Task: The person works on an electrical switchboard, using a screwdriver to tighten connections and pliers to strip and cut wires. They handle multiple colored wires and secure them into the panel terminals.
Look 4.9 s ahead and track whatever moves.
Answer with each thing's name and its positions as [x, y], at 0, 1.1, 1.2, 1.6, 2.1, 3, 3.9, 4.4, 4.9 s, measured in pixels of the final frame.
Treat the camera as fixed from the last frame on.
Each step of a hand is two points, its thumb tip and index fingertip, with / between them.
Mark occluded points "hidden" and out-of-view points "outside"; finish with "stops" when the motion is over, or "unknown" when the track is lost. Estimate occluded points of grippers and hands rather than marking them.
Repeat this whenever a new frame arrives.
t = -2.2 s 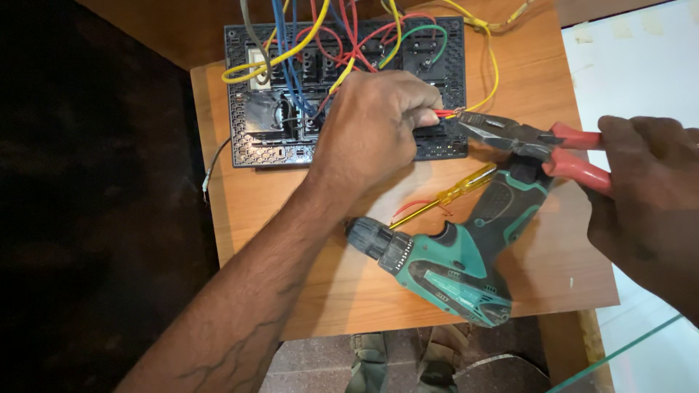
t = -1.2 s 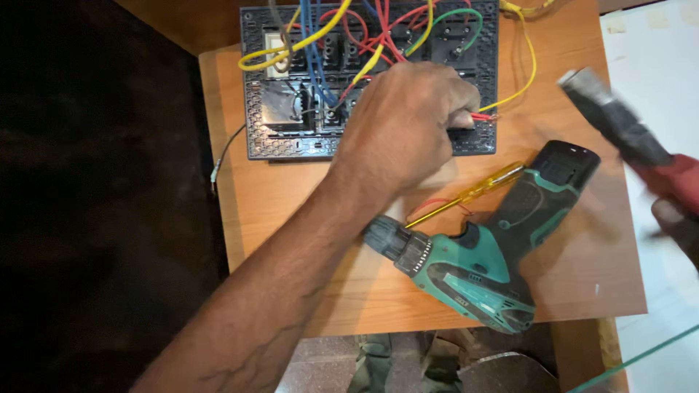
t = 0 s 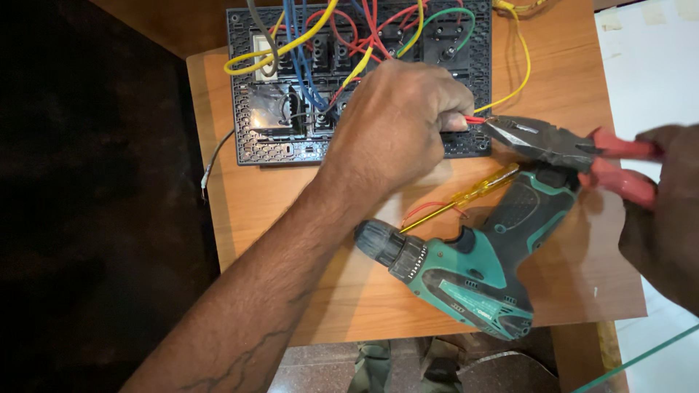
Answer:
red-handled pliers: [561, 147] [586, 152] [575, 152] [554, 175] [578, 220] [535, 199] [542, 172] [600, 189] [552, 160]
red wire bunch: [473, 120] [479, 139] [479, 138] [475, 137] [479, 146] [476, 139] [465, 129] stops
left hand: [451, 117]/[456, 117] [438, 138]/[467, 125] [437, 135]/[466, 122] [433, 138]/[467, 123] [438, 150]/[468, 134] [441, 131]/[471, 120] [425, 138]/[455, 116] [430, 135]/[459, 118] [428, 131]/[456, 114]
right hand: [629, 181]/[629, 143] [619, 196]/[698, 127] [614, 194]/[688, 117] [622, 208]/[611, 187] [597, 264]/[590, 253] [571, 245]/[554, 246] [595, 215]/[588, 206] [579, 238]/[583, 203] [601, 207]/[632, 152]

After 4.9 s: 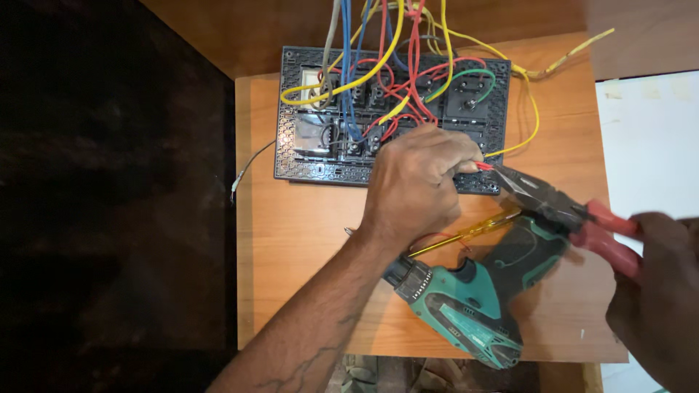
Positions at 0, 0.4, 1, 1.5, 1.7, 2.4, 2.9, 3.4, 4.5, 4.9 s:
red-handled pliers: [555, 205] [536, 220] [557, 193] [572, 230] [588, 216] [568, 239] [574, 202] [545, 218] [552, 206] [521, 202]
red wire bunch: [483, 166] [485, 163] [486, 163] [489, 166] [485, 164] [501, 172] [497, 170] [501, 156] stops
left hand: [448, 165]/[474, 154] [448, 166]/[478, 150] [448, 169]/[478, 152] [453, 166]/[480, 153] [451, 164]/[479, 151] [464, 166]/[488, 154] [475, 162]/[489, 156] [483, 158]/[492, 151] [497, 162]/[497, 153] [494, 162]/[495, 153]
right hand: [596, 254]/[626, 207] [590, 305]/[558, 319] [598, 237]/[653, 202] [586, 316]/[575, 290] [616, 268]/[660, 218] [604, 299]/[588, 301] [634, 248]/[651, 212] [584, 294]/[541, 307] [540, 285]/[514, 272] [506, 268]/[490, 264]

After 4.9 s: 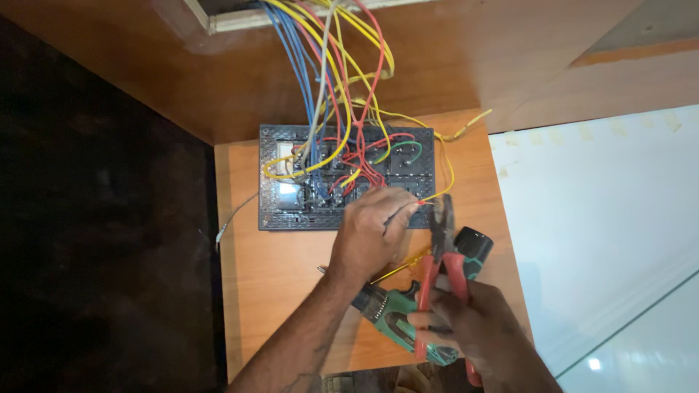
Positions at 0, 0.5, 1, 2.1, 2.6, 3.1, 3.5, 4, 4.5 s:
red-handled pliers: [442, 235] [427, 224] [428, 223] [462, 236] [454, 239] [459, 238] [478, 196] [447, 200] [435, 201]
red wire bunch: [421, 203] [416, 203] [415, 203] [402, 217] [402, 217] [397, 212] [374, 188] stops
black switchboard panel: [346, 177] [346, 177] [346, 177] [346, 177] [346, 177] [346, 177] [346, 177] [324, 169] [319, 164]
left hand: [411, 206]/[412, 199] [408, 208]/[409, 199] [406, 209]/[409, 202] [384, 219]/[399, 209] [387, 219]/[402, 212] [377, 218]/[393, 204] [316, 217]/[317, 227] [332, 216]/[332, 209] [335, 217]/[336, 215]
right hand: [433, 289]/[425, 288] [426, 272]/[422, 290] [428, 266]/[422, 293] [528, 292]/[525, 228] [503, 267]/[525, 260] [500, 280]/[503, 286] [533, 222]/[535, 186] [498, 244]/[473, 190] [479, 201]/[460, 180]

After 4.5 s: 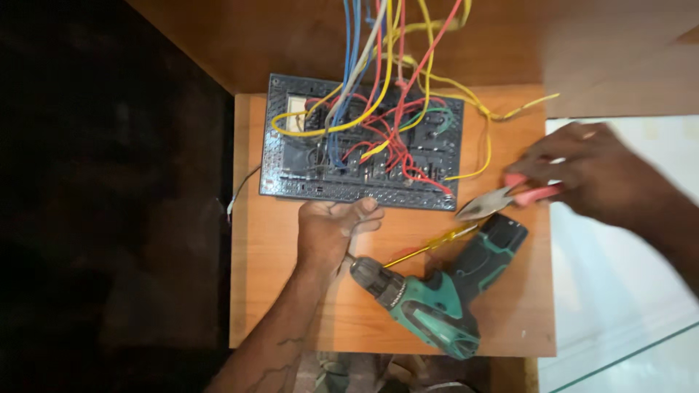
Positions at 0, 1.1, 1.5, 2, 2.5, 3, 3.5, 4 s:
red-handled pliers: [495, 201] [452, 207] stops
yellow screwdriver: [431, 246] [422, 249] [426, 202] [479, 162] [469, 158] [470, 158] [466, 158] [464, 149]
right hand: [531, 202]/[512, 176] [435, 247]/[437, 240] [463, 228]/[443, 212] [478, 167]/[483, 166] [469, 157]/[480, 161] [465, 152]/[491, 170] [467, 149]/[492, 171] [464, 151]/[481, 167]

